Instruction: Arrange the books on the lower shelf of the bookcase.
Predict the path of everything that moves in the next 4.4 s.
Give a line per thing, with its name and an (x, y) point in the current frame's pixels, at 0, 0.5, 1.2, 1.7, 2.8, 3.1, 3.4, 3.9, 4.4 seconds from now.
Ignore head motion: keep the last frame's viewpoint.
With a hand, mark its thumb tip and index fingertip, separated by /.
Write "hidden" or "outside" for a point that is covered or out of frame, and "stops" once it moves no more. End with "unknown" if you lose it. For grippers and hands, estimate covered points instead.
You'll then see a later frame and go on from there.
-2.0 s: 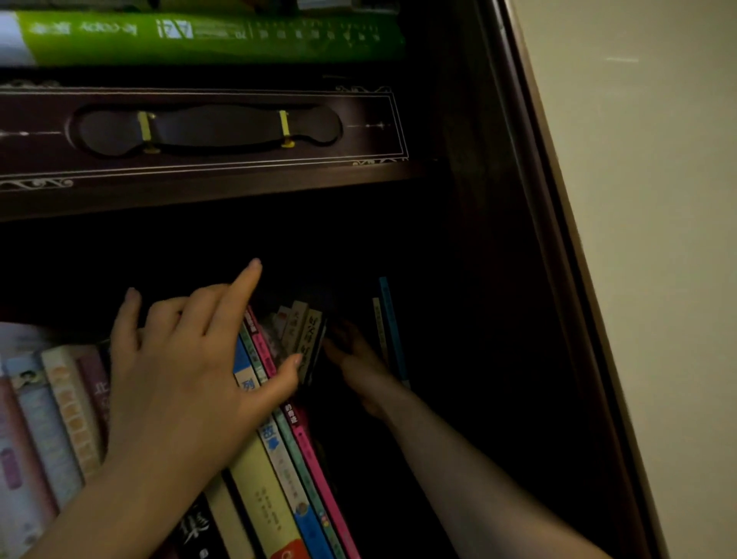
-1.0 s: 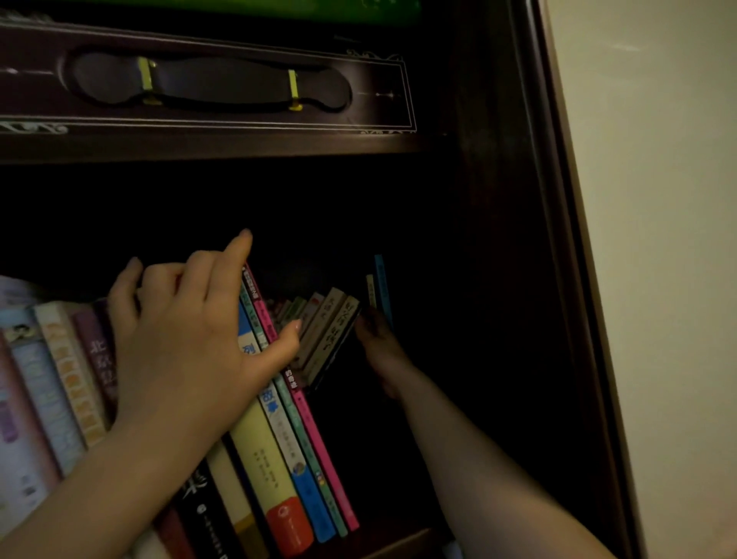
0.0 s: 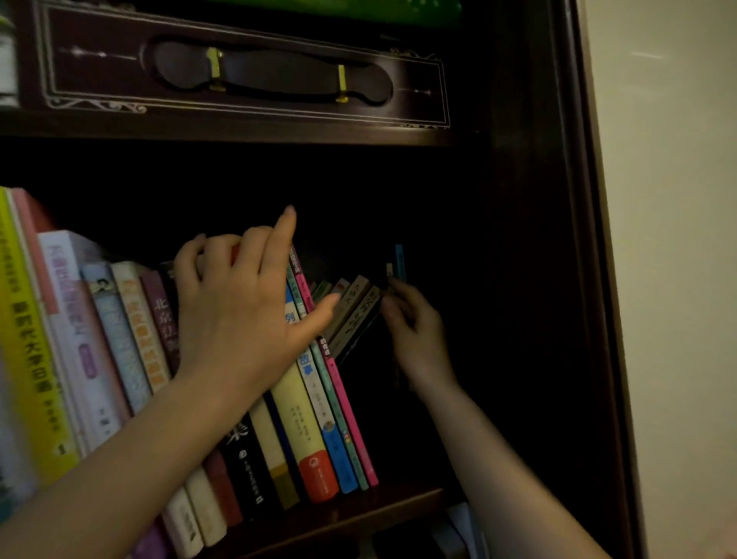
bunch of cream, blue, green and pink books: (311, 386) (286, 377) (290, 355) (299, 352) (285, 368) (292, 367) (291, 363) (313, 354) (321, 347)
teal hardcover book: hidden outside outside outside outside outside outside outside (17, 378)
thin gray-white booklets: hidden outside outside outside outside outside outside (13, 389) (31, 382)
bunch of yellow and white workbooks: (52, 340) (52, 340) (79, 351) (90, 364) (87, 380) (99, 378) (95, 378) (130, 370) (129, 373)
bunch of pastel paperbacks: (140, 340) (140, 340) (140, 340) (140, 340) (153, 420) (161, 422) (160, 416) (181, 415) (194, 413)
bunch of black and beige books: (251, 449) (227, 385) (227, 386) (227, 386) (213, 402) (221, 402) (219, 398) (239, 394) (249, 386)
left hand: (329, 287)/(277, 212) (263, 384)/(209, 288) (182, 486)/(69, 379) (175, 479)/(75, 384) (138, 531)/outside (158, 525)/outside (150, 511)/outside (211, 518)/(4, 384) (232, 511)/(24, 376)
right hand: (383, 300)/(384, 275) (254, 463)/(318, 339) (238, 485)/(336, 342) (256, 478)/(340, 348) (268, 461)/(337, 354) (271, 461)/(340, 352) (265, 465)/(340, 349) (280, 452)/(355, 344) (286, 448)/(354, 342)

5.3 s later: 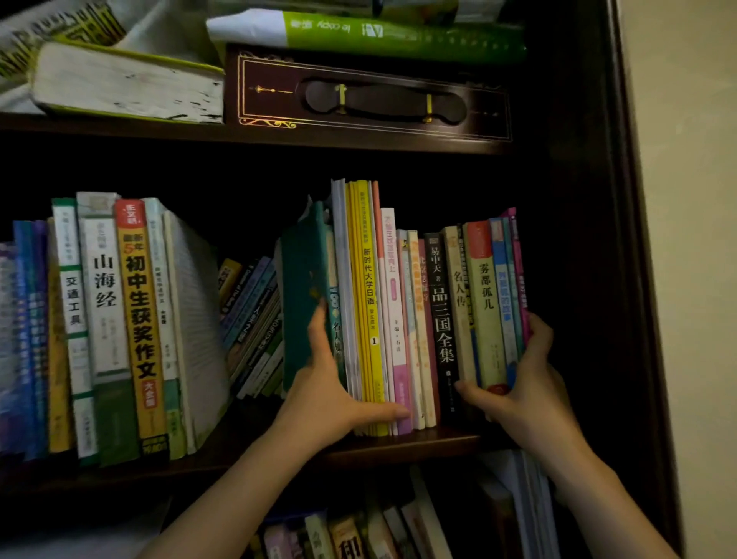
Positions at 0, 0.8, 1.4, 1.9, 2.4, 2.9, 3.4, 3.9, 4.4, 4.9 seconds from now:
bunch of cream, blue, green and pink books: (495, 305) (502, 313) (515, 306) (523, 312) (597, 321) (543, 361) (174, 483) outside outside outside
teal hardcover book: (313, 305) (320, 310) (322, 304) (304, 312) (299, 315) (259, 329) (39, 337) stops
thin gray-white booklets: (344, 300) (356, 302) (353, 305) (353, 305) (353, 305) (359, 311) stops
bunch of yellow and white workbooks: (374, 305) (382, 308) (382, 310) (382, 310) (382, 310) (386, 303) (393, 311) stops
left hand: (414, 411)/(323, 290) (417, 392)/(332, 281) (410, 397)/(326, 276) (405, 397)/(320, 274) (417, 399)/(341, 270) (374, 316)/(335, 242) (107, 464)/(134, 309) outside/(17, 349) outside outside
right hand: (454, 385)/(511, 305) (474, 358)/(521, 303) (486, 367)/(559, 299) (491, 365)/(558, 309) (550, 391)/(671, 322) (527, 478)/(660, 354) outside/(260, 443) outside outside outside

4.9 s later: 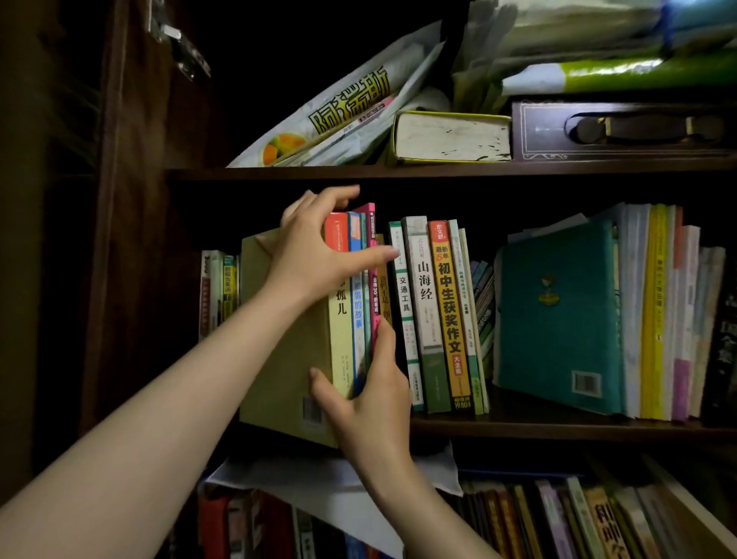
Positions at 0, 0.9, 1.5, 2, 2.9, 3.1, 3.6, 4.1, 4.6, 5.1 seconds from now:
bunch of cream, blue, green and pink books: (322, 328) (317, 325) (324, 328) (318, 328) (319, 330) (317, 330) (303, 330) (307, 328) (307, 329) (370, 316)
green and white Transport book: (407, 315) (407, 315) (406, 310) (438, 305) (500, 310) (504, 310) (506, 311) (501, 310) (474, 323) (474, 323)
white and green Shan Hai Jing book: (427, 313) (427, 313) (425, 301) (461, 301) (544, 302) (548, 303) (559, 299) (553, 304) (548, 312) (548, 312)
orange essay book with red top: (450, 315) (450, 315) (447, 297) (485, 297) (568, 303) (571, 304) (583, 303) (580, 307) (576, 317) (576, 317)
thin white and green books: (470, 317) (470, 317) (463, 278) (498, 277) (583, 281) (587, 280) (602, 294) (598, 299) (595, 317) (595, 317)
slim yellow-orange book: (385, 288) (385, 288) (385, 288) (385, 288) (385, 288) (385, 288) (385, 288) (385, 288) (385, 288) (410, 298)
left hand: (398, 249)/(364, 187) (377, 241)/(349, 214) (376, 243)/(351, 215) (369, 243)/(345, 213) (368, 243)/(344, 213) (367, 243)/(342, 214) (354, 238)/(328, 214) (357, 237)/(327, 211) (360, 237)/(336, 210) (395, 219)/(388, 186)
right hand: (304, 369)/(365, 310) (293, 406)/(365, 308) (392, 355)/(485, 286) (431, 351)/(516, 289) (506, 346)/(594, 283) (508, 344)/(591, 289) (519, 341)/(572, 295) (508, 350)/(569, 301) (292, 399)/(368, 290) (358, 380)/(421, 299)

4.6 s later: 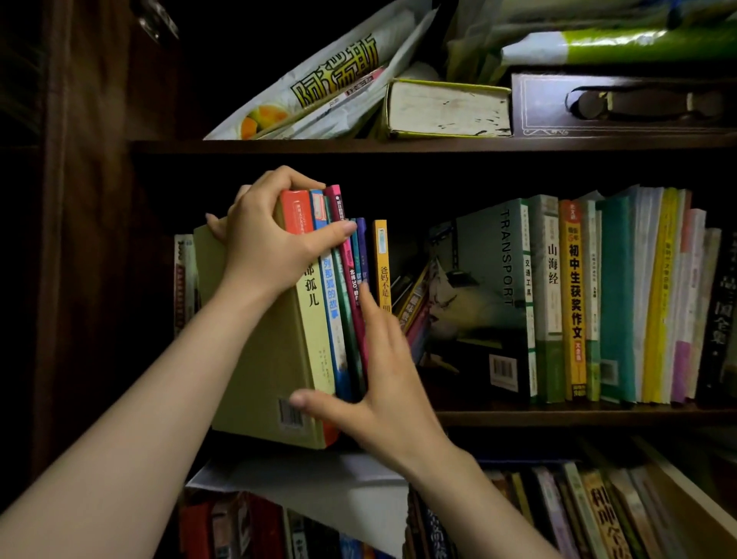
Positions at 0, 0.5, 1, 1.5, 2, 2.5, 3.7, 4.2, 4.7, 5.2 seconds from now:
bunch of cream, blue, green and pink books: (299, 317) (369, 301) (451, 292) (564, 304) (544, 294) (566, 305) (502, 285) (472, 295) (467, 307) (446, 304)
green and white Transport book: (495, 300) (495, 300) (495, 300) (495, 300) (495, 300) (495, 300) (495, 300) (495, 300) (495, 300) (548, 291)
slim yellow-orange book: (382, 271) (405, 281) (423, 289) (437, 295) (433, 302) (437, 292) (410, 311) (422, 311) (427, 297) (412, 292)
bunch of thin blue books: (360, 254) (379, 264) (394, 273) (408, 281) (407, 284) (406, 293) stops
left hand: (357, 213)/(329, 184) (399, 191)/(389, 156) (393, 285)/(385, 273) (453, 323)/(446, 281) (444, 316)/(434, 269) (466, 283)/(458, 241) (417, 239)/(420, 195) (486, 287)/(442, 198) (492, 325)/(456, 256) (478, 338)/(460, 275)
right hand: (284, 394)/(364, 274) (355, 372)/(422, 283) (451, 352)/(516, 272) (582, 359)/(657, 275) (533, 348)/(619, 275) (552, 361)/(646, 289) (479, 339)/(561, 268) (447, 353)/(511, 292) (495, 384)/(488, 351) (494, 387)/(483, 357)

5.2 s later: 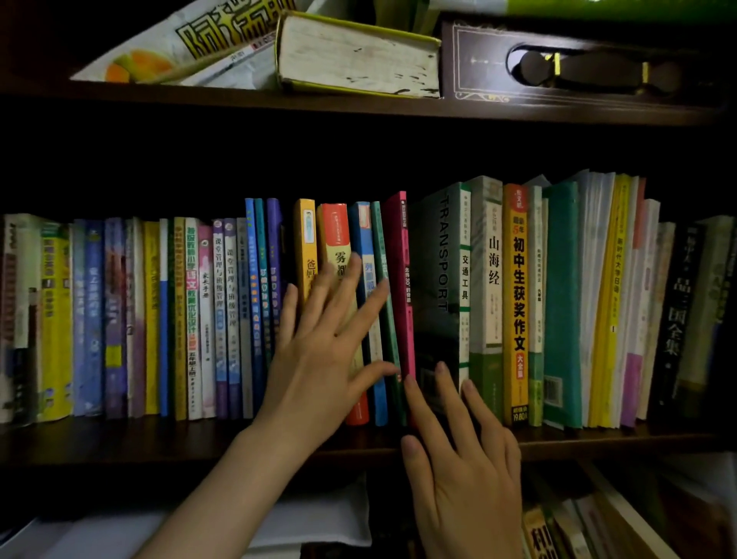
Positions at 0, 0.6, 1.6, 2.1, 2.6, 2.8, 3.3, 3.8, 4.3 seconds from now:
bunch of cream, blue, green and pink books: (359, 309) (329, 312) (332, 312) (318, 310) (317, 313) (320, 310) (320, 312) (320, 309) (327, 313)
green and white Transport book: (449, 294) (451, 300) (440, 303) (440, 303) (441, 302) (438, 299) (406, 294) (402, 299) (399, 299)
white and green Shan Hai Jing book: (489, 297) (489, 297) (489, 297) (489, 297) (492, 296) (489, 296) (437, 292) (427, 296) (425, 295)
orange essay book with red top: (518, 303) (518, 303) (518, 303) (518, 303) (518, 303) (519, 298) (495, 299) (468, 295) (454, 297)
slim yellow-orange book: (307, 294) (281, 300) (284, 299) (274, 296) (279, 305) stops
left hand: (396, 352)/(377, 272) (361, 360)/(362, 286) (373, 357)/(362, 297) (373, 390)/(337, 299) (365, 403)/(345, 292) (363, 409)/(347, 299) (380, 404)/(363, 300) (436, 317)/(368, 230) (436, 330)/(383, 220)
right hand: (410, 417)/(406, 375) (408, 424)/(412, 375) (409, 430)/(423, 376) (414, 435)/(423, 383) (447, 422)/(469, 352) (455, 389)/(490, 322) (419, 408)/(445, 325) (477, 391)/(497, 312) (422, 394)/(448, 322)

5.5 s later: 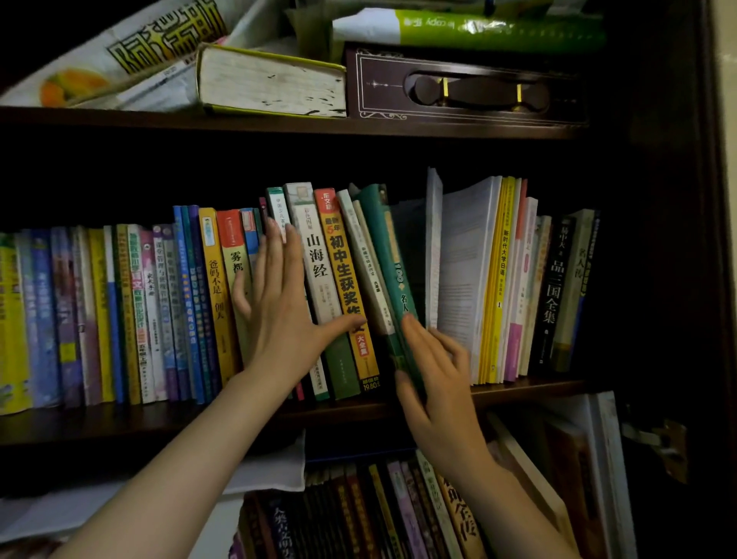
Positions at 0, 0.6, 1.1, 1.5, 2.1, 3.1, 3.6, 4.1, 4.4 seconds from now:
green and white Transport book: (297, 294) (292, 285) (283, 291) (286, 289) (285, 283) stops
thin white and green books: (371, 277) (384, 287) (361, 289) (366, 290) (373, 270) stops
teal hardcover book: (394, 282) (392, 285) (369, 280) (373, 284) (376, 287) (373, 290) stops
thin gray-white booklets: (433, 259) (446, 266) (387, 255) (393, 266) (416, 278) (395, 270) (392, 274) (400, 276) (402, 278)
bunch of yellow and white workbooks: (499, 280) (499, 280) (499, 280) (499, 280) (491, 276) (409, 278) stops
bunch of pastel paperbacks: (534, 295) (534, 295) (534, 295) (534, 295) (534, 295) (534, 295) (534, 295) (507, 297) (505, 296)
left hand: (370, 312)/(286, 221) (407, 295)/(365, 214) (373, 294)/(349, 220) (387, 290)/(365, 221) (412, 298)/(385, 231) (400, 304)/(388, 231) (431, 293)/(435, 232) (436, 283)/(430, 234) (433, 286)/(428, 235)
right hand: (397, 366)/(402, 310) (406, 353)/(434, 290) (369, 358)/(383, 289) (382, 367)/(400, 299) (454, 350)/(500, 292) (393, 334)/(437, 271) (388, 369)/(438, 282) (501, 337)/(546, 302) (498, 330)/(529, 304)

